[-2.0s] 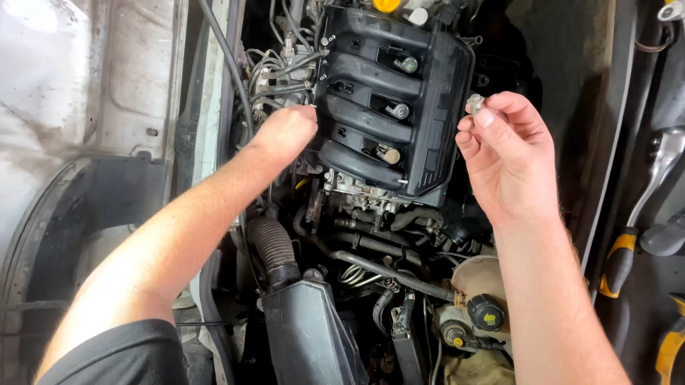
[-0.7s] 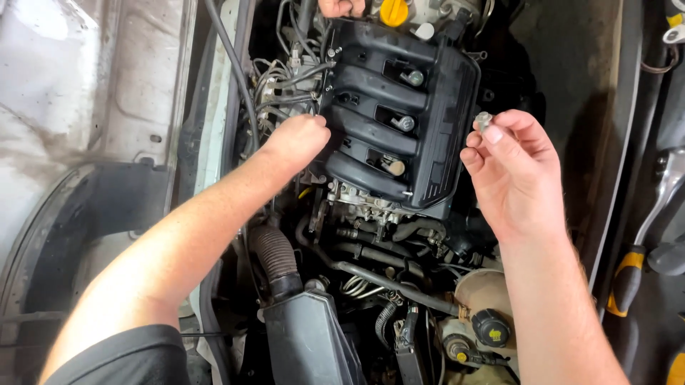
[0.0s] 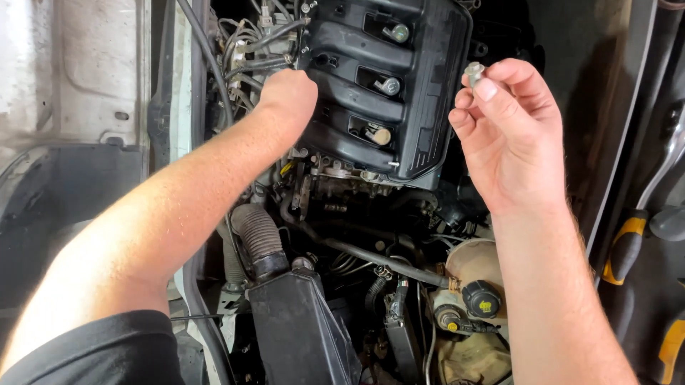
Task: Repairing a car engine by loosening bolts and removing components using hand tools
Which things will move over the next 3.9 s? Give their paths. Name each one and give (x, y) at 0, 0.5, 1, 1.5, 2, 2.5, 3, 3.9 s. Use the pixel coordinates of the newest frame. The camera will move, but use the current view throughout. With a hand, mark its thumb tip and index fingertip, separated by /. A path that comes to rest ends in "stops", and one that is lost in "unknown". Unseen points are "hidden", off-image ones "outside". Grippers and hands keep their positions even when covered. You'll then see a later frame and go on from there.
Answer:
short silver bolt: (473, 73) (477, 73) (479, 67) (471, 77) (441, 102) outside hidden hidden
small dark metal bolt: hidden hidden (302, 152) (308, 156) (284, 233) outside hidden hidden
left hand: (288, 113)/(292, 114) (277, 115)/(274, 123) (302, 158)/(294, 150) (306, 157)/(296, 164) (277, 241)/(277, 221) outside outside outside
right hand: (477, 86)/(493, 78) (481, 85)/(496, 78) (483, 79)/(497, 73) (474, 86)/(486, 78) (443, 113)/(454, 89) outside outside outside

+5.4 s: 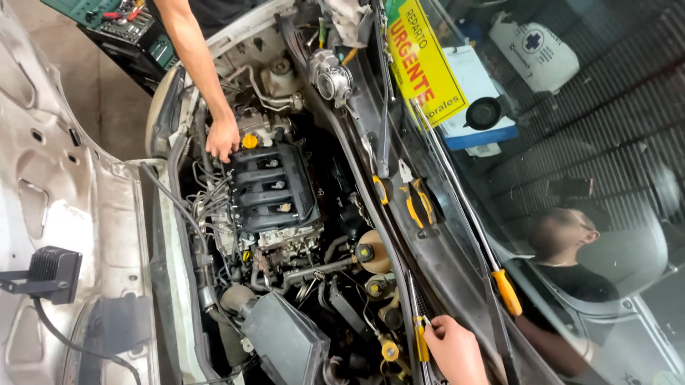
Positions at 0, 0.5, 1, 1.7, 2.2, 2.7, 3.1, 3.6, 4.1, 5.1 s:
ratchet with yellow-handled socket extension: (351, 110) (351, 110) (350, 110) (345, 104) (344, 108) (348, 106) (351, 104) (358, 103) (367, 95) outside
silver throttle body: (330, 78) (330, 78) (330, 78) (324, 70) (326, 73) (325, 72) (326, 75) (327, 78) (328, 80) (328, 97)
right hand: (425, 327)/(431, 327) (424, 308)/(427, 309) (353, 124)/(362, 117) (358, 114)/(360, 115) (366, 127)/(365, 123) (372, 109)/(378, 111) (373, 102)/(379, 102) (375, 93)/(380, 91) (385, 69)/(390, 72) (439, 358)/(427, 377)

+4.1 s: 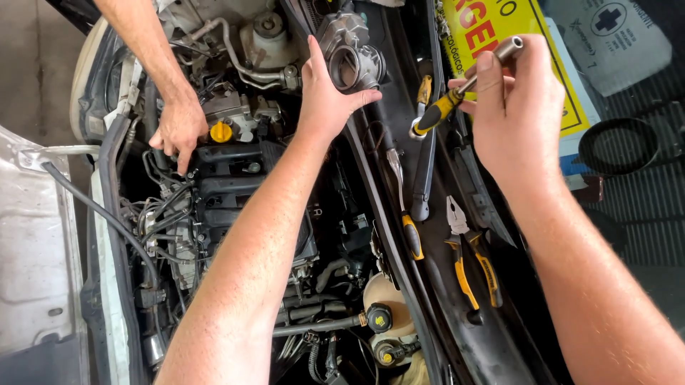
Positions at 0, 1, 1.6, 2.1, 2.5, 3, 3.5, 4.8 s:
ratchet with yellow-handled socket extension: (443, 107) hidden hidden hidden outside (183, 258) (193, 254) (189, 265)
silver throttle body: (351, 58) (348, 84) (348, 84) (348, 84) (348, 84) hidden hidden hidden
right hand: (485, 55)/(492, 63) outside unknown

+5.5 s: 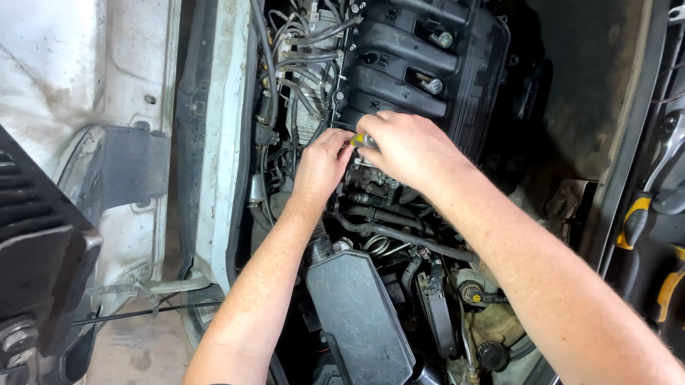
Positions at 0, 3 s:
ratchet with yellow-handled socket extension: (361, 140) outside
left hand: (351, 148)/(354, 137) (326, 97)/(328, 95)
right hand: (363, 155)/(362, 135) outside

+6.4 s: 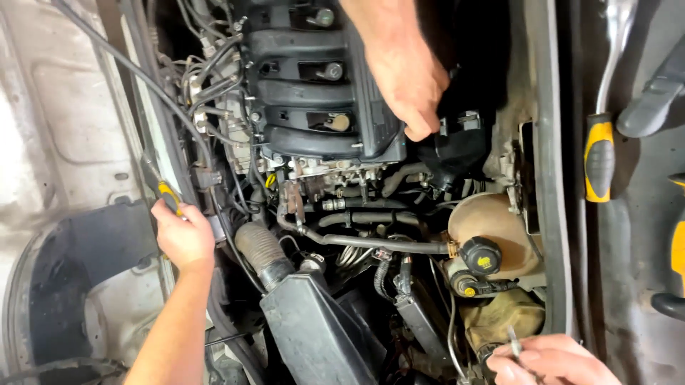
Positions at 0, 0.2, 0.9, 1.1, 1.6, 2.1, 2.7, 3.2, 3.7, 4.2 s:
short silver bolt: (514, 342) (509, 288) (526, 203) (530, 182) (540, 132) (600, 134) (479, 137) (432, 115) hidden hidden
right hand: (498, 374)/(519, 352) (478, 321)/(508, 309) unknown

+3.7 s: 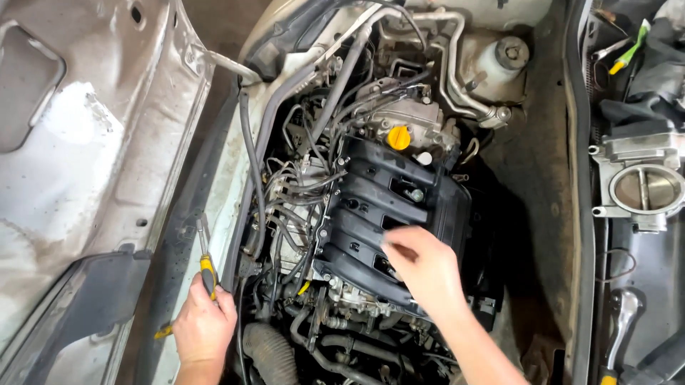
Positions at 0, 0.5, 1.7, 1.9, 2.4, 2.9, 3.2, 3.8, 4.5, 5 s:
right hand: (385, 252)/(383, 242) (355, 208)/(349, 205) (348, 207)/(353, 207) (345, 209)/(354, 207) (343, 208)/(354, 200) (351, 200)/(351, 202) (350, 198)/(343, 199) (350, 199)/(346, 201) (356, 198)/(352, 202) (343, 199)/(346, 195)

